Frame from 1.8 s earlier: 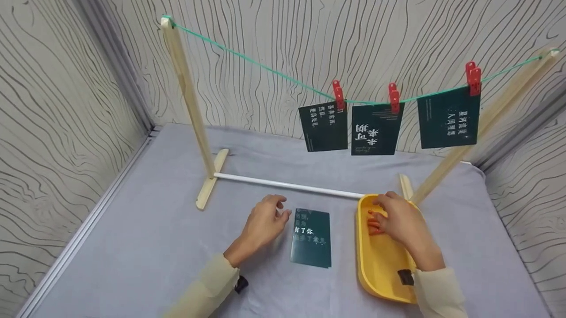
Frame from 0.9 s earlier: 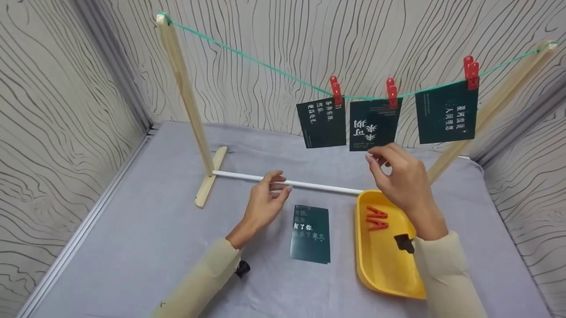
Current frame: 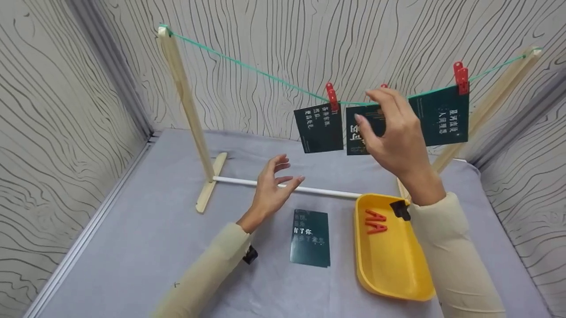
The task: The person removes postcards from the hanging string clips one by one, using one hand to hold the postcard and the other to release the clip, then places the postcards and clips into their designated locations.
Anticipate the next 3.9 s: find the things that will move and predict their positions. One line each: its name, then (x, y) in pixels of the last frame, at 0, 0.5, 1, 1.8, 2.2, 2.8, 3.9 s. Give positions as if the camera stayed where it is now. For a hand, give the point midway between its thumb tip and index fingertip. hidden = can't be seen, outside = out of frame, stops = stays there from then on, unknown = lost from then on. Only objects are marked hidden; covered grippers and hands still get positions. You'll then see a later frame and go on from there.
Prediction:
left hand: (302, 174) (308, 166) (310, 155) (323, 154) (321, 158) (318, 160) (315, 165)
right hand: (366, 113) (351, 102) (335, 97) (332, 97) (330, 100) (331, 100) (329, 104)

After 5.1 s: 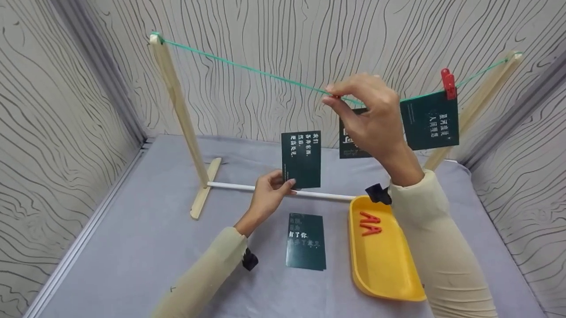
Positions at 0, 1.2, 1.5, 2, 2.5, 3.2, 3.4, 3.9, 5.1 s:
dark green postcard with three lines of white text: (302, 160) (306, 175) (307, 188) (307, 220) (307, 237) stops
red plastic clothespin: (333, 95) (349, 161) (345, 184) (355, 205) (366, 227) hidden hidden hidden (369, 244)
left hand: (302, 186) (306, 199) (303, 207) (303, 234) (303, 246) (300, 247) stops
right hand: (331, 104) (347, 174) (343, 196) (352, 215) (362, 240) (367, 254) (367, 255) (369, 251) (368, 242)

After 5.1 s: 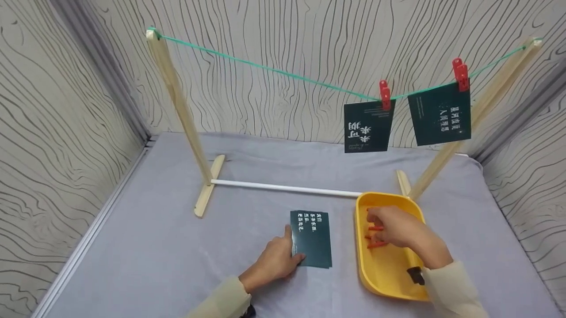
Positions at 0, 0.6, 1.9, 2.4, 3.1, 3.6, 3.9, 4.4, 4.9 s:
dark green postcard with large white characters: (368, 127) (368, 127) (368, 127) (368, 127) (368, 127) (368, 127) (367, 128) (373, 135) (376, 137)
left hand: (304, 247) (302, 246) (320, 205) (333, 184) (346, 159) (356, 154) (361, 155) (364, 160) (370, 167)
right hand: (375, 240) (374, 226) (396, 171) (411, 144) (408, 101) (400, 100) (394, 100) stops

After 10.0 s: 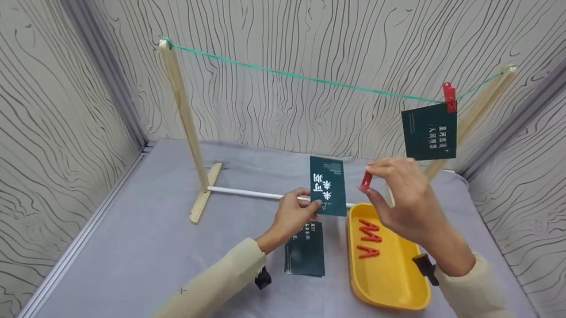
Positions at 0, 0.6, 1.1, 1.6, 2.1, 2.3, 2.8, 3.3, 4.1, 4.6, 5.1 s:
dark green postcard with large white characters: (328, 185) (317, 199) (311, 219) (306, 237) (304, 242) (304, 244) (305, 247) stops
red plastic clothespin: (366, 180) (357, 215) (368, 237) (361, 256) (362, 260) (365, 264) hidden hidden hidden (371, 256) (371, 256)
left hand: (326, 207) (314, 219) (309, 236) (306, 254) (302, 256) (301, 256) (300, 256) (300, 257) (298, 255) (300, 251) (309, 233)
right hand: (370, 187) (357, 225) (362, 246) (359, 264) (366, 274) (369, 278) (367, 274) (364, 265) (369, 262) (371, 257) (384, 238)

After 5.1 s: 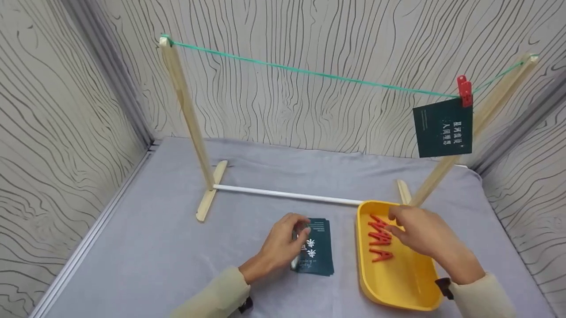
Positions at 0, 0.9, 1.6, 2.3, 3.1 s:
left hand: (316, 232) (337, 198) (355, 185) (374, 170) (392, 159)
right hand: (394, 237) (453, 197) (480, 170) (506, 124) (474, 84)

